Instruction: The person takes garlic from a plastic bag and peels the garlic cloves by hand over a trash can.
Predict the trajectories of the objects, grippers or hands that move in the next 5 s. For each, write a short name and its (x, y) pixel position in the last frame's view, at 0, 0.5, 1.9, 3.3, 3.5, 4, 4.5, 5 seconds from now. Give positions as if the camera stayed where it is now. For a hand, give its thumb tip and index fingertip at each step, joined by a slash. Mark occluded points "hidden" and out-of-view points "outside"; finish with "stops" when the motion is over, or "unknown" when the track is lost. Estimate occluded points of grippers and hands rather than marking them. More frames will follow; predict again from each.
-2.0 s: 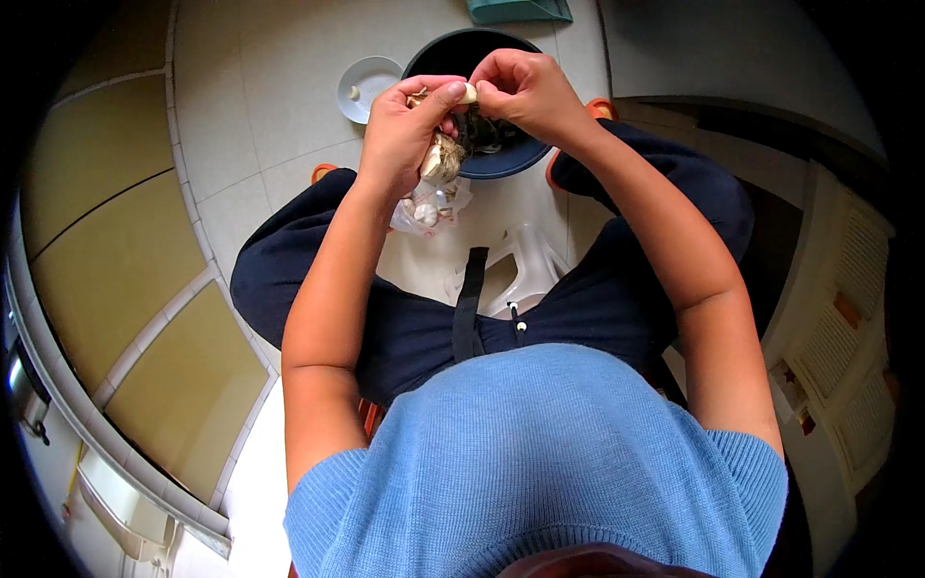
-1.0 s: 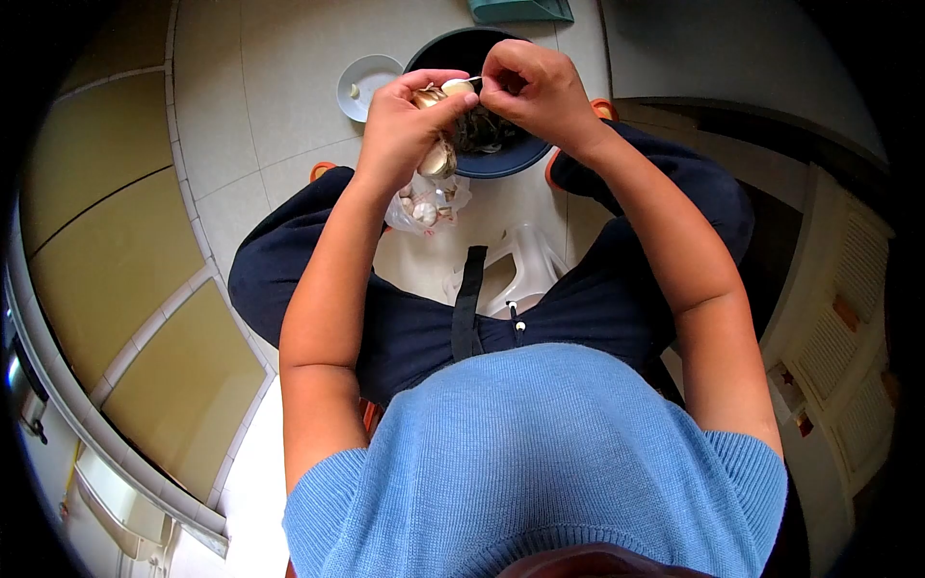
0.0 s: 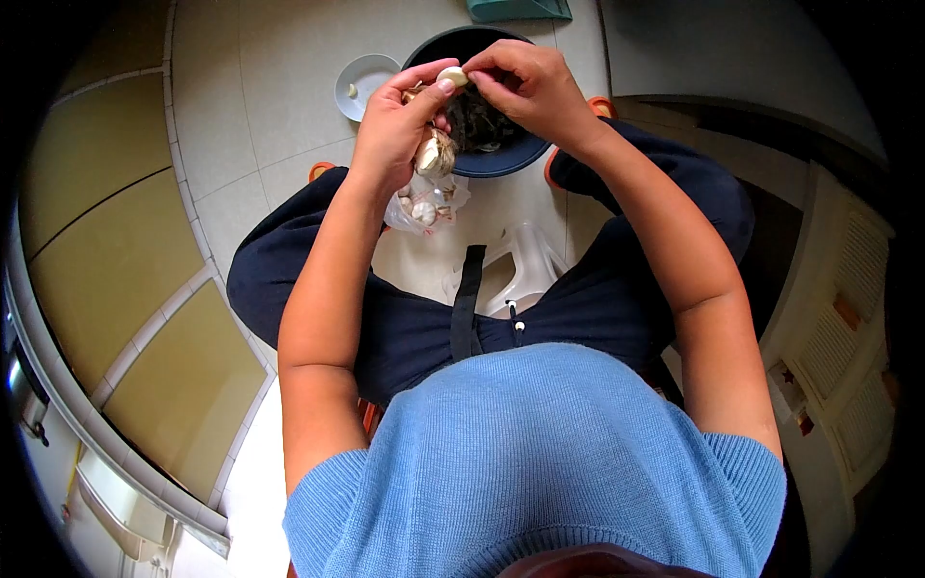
right hand: (481, 78)/(478, 67) (473, 84)/(470, 86) (477, 83)/(484, 76) (491, 77)/(493, 72) (493, 71)/(482, 64) (475, 79)/(473, 79) (475, 81)/(479, 86) (477, 84)/(480, 83)

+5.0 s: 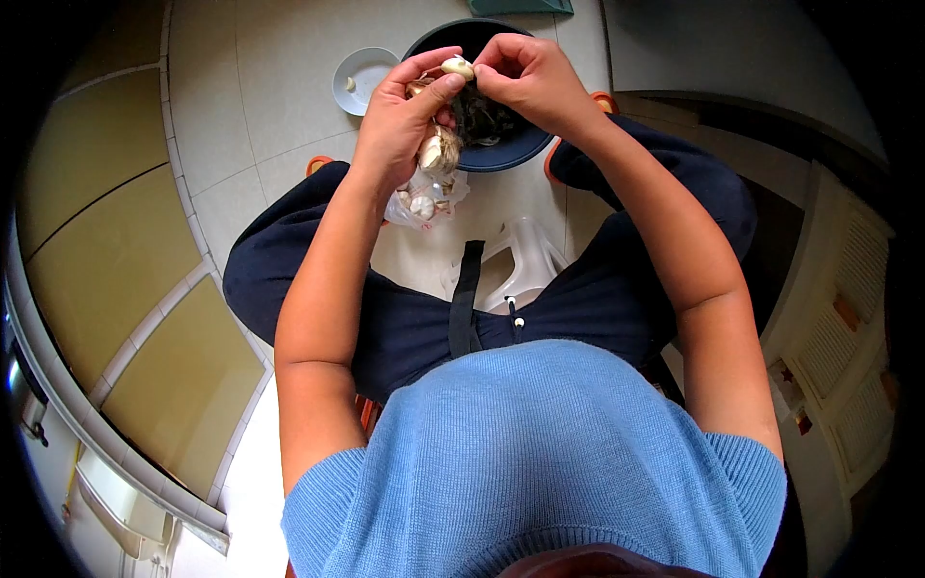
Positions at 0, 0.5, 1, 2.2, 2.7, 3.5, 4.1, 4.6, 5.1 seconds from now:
partial garlic bulb: (439, 150) (438, 151) (445, 151) (435, 140) (448, 154) (444, 157) (453, 171) (464, 177) (454, 178)
smooth pale garlic clove: (458, 68) (452, 73) (458, 77) (500, 68) hidden hidden hidden hidden hidden
garlic clove with papery skin: (419, 87) (418, 88) hidden (420, 89) (450, 85) (461, 60) (464, 74) (472, 77) (480, 80)
left hand: (461, 78)/(462, 55) (466, 79)/(458, 56) (448, 74)/(447, 72) (410, 73)/(432, 53) (444, 65)/(452, 41) (458, 74)/(456, 69) (466, 94)/(480, 94) (469, 102)/(489, 119) (491, 85)/(486, 118)
right hand: (478, 76)/(480, 75) (492, 57)/(498, 61) (461, 81)/(445, 80) (493, 51)/(475, 46) (457, 85)/(456, 84) (465, 67)/(456, 70) (462, 81)/(463, 66) (464, 80)/(483, 86) (483, 52)/(493, 79)

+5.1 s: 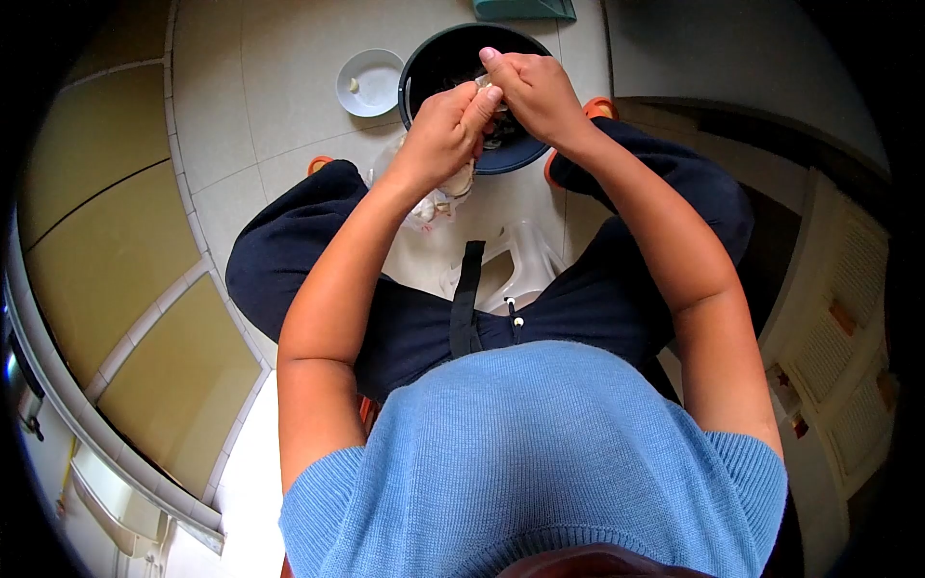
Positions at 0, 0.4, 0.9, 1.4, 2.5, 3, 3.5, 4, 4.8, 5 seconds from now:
partial garlic bulb: (458, 179) (468, 180) (457, 169) (456, 172) (451, 145) (450, 156) (451, 160) (452, 164) (449, 160) (446, 157)
garlic clove with papery skin: (486, 84) (492, 90) (498, 74) (489, 87) (463, 58) (461, 70) (475, 91) (469, 101) (464, 69) (463, 66)
left hand: (497, 89)/(491, 121) (491, 87)/(495, 120) (483, 86)/(488, 106) (488, 96)/(490, 110) (461, 68)/(459, 57) (467, 74)/(473, 65) (477, 88)/(478, 76) (459, 79)/(463, 90) (476, 81)/(472, 63) (469, 75)/(463, 56)
right hand: (490, 56)/(498, 83) (488, 56)/(492, 90) (503, 42)/(505, 84) (487, 59)/(498, 87) (481, 64)/(465, 65) (482, 66)/(476, 56) (477, 92)/(479, 104) (476, 101)/(464, 120) (485, 69)/(476, 65) (484, 71)/(477, 62)

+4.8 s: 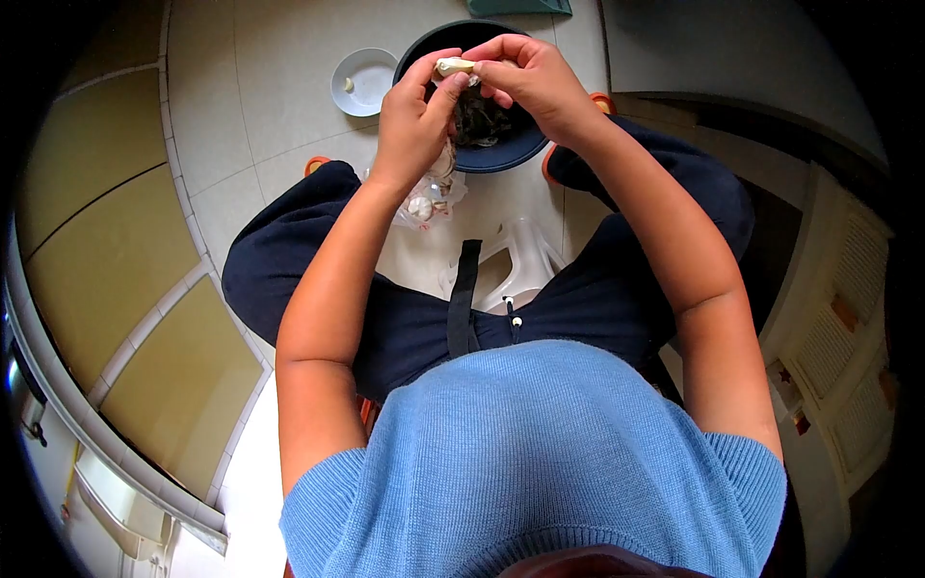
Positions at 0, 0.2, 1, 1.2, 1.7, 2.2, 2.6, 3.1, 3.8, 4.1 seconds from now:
partial garlic bulb: (442, 159) (439, 156) (432, 162) (431, 155) (431, 147) (432, 156) (435, 165) (445, 183) (432, 179) (428, 183)
garlic clove with papery skin: (455, 66) (455, 63) (456, 73) (459, 72) (467, 61) (467, 61) (464, 66) (473, 83) (483, 105) hidden
left hand: (468, 78)/(464, 60) (460, 72)/(455, 53) (455, 73)/(474, 80) (438, 65)/(454, 68) (450, 70)/(454, 61) (446, 70)/(458, 68) (454, 77)/(468, 89) (466, 103)/(486, 127) (471, 102)/(475, 109) (477, 115)/(479, 122)
right hand: (476, 66)/(468, 62) (475, 68)/(469, 59) (465, 75)/(444, 57) (461, 83)/(458, 65) (470, 60)/(458, 68) (471, 57)/(454, 53) (463, 69)/(451, 56) (461, 90)/(460, 83) (464, 66)/(475, 82) (457, 83)/(477, 92)

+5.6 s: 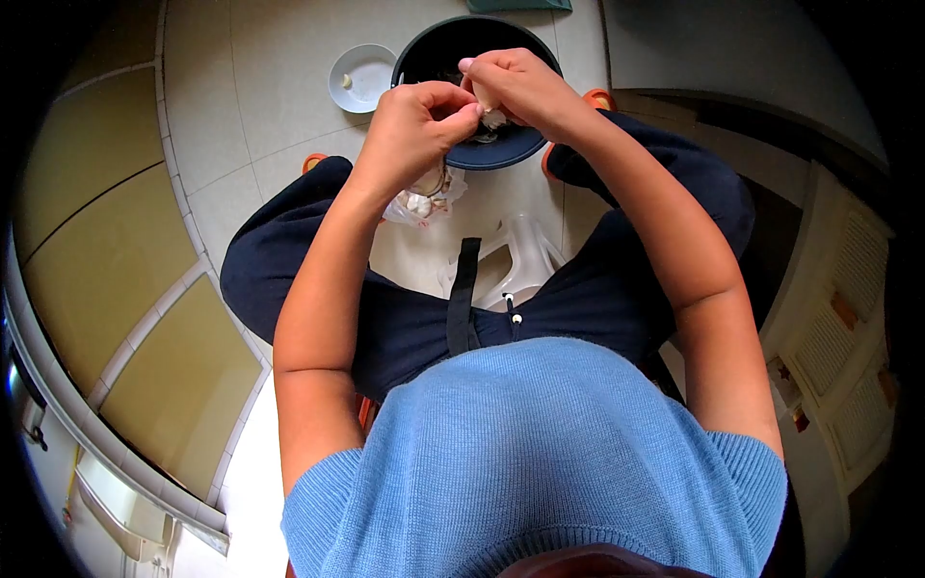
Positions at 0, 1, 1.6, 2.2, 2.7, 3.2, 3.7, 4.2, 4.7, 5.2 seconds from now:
partial garlic bulb: (429, 179) (429, 187) (429, 177) (429, 166) (435, 161) (433, 154) (439, 166) (431, 167) (432, 171) (431, 178)
garlic clove with papery skin: (486, 97) hidden hidden (485, 82) (470, 60) (460, 55) (465, 70) (460, 71) (460, 76) (469, 97)
left hand: (477, 111)/(474, 108) (483, 125)/(477, 121) (485, 122)/(470, 122) (462, 92)/(456, 99) (463, 78)/(453, 73) (457, 73)/(451, 63) (470, 86)/(480, 84) (463, 87)/(469, 94) (466, 87)/(473, 99) (473, 98)/(467, 104)
right hand: (461, 67)/(473, 97) (449, 85)/(477, 115) (450, 77)/(469, 114) (473, 45)/(474, 83) (485, 33)/(459, 50) (474, 47)/(456, 48) (468, 61)/(458, 63) (470, 57)/(460, 58) (465, 56)/(459, 64) (474, 62)/(481, 85)

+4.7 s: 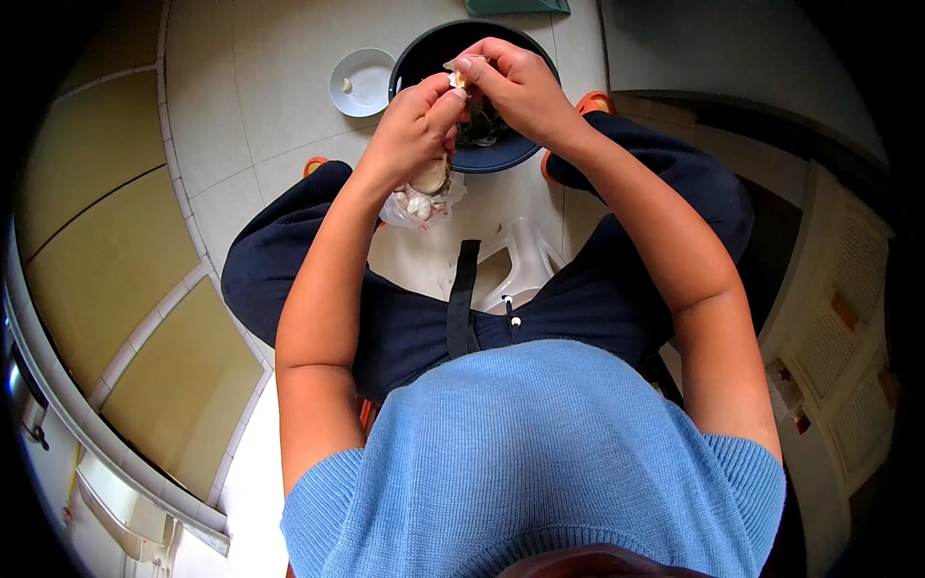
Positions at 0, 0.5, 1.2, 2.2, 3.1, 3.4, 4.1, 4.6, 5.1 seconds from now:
partial garlic bulb: (431, 175) (430, 182) (458, 185) (444, 184) (460, 187) (452, 175) (426, 136) (437, 148) (440, 159)
garlic clove with papery skin: (458, 81) (467, 101) (474, 107) (479, 100) (480, 83) (480, 77) (448, 64) (436, 58) (448, 64)
left hand: (463, 92)/(471, 104) (471, 103)/(465, 108) (470, 110)/(486, 126) (473, 97)/(490, 117) (476, 102)/(483, 123) (484, 96)/(470, 94) (392, 57)/(409, 54) (426, 60)/(437, 59) (445, 70)/(450, 52)
right hand: (463, 62)/(457, 69) (472, 67)/(479, 90) (463, 63)/(465, 84) (464, 60)/(477, 85) (458, 73)/(472, 88) (481, 53)/(462, 70) (463, 60)/(443, 57) (466, 62)/(453, 55) (472, 60)/(465, 49)

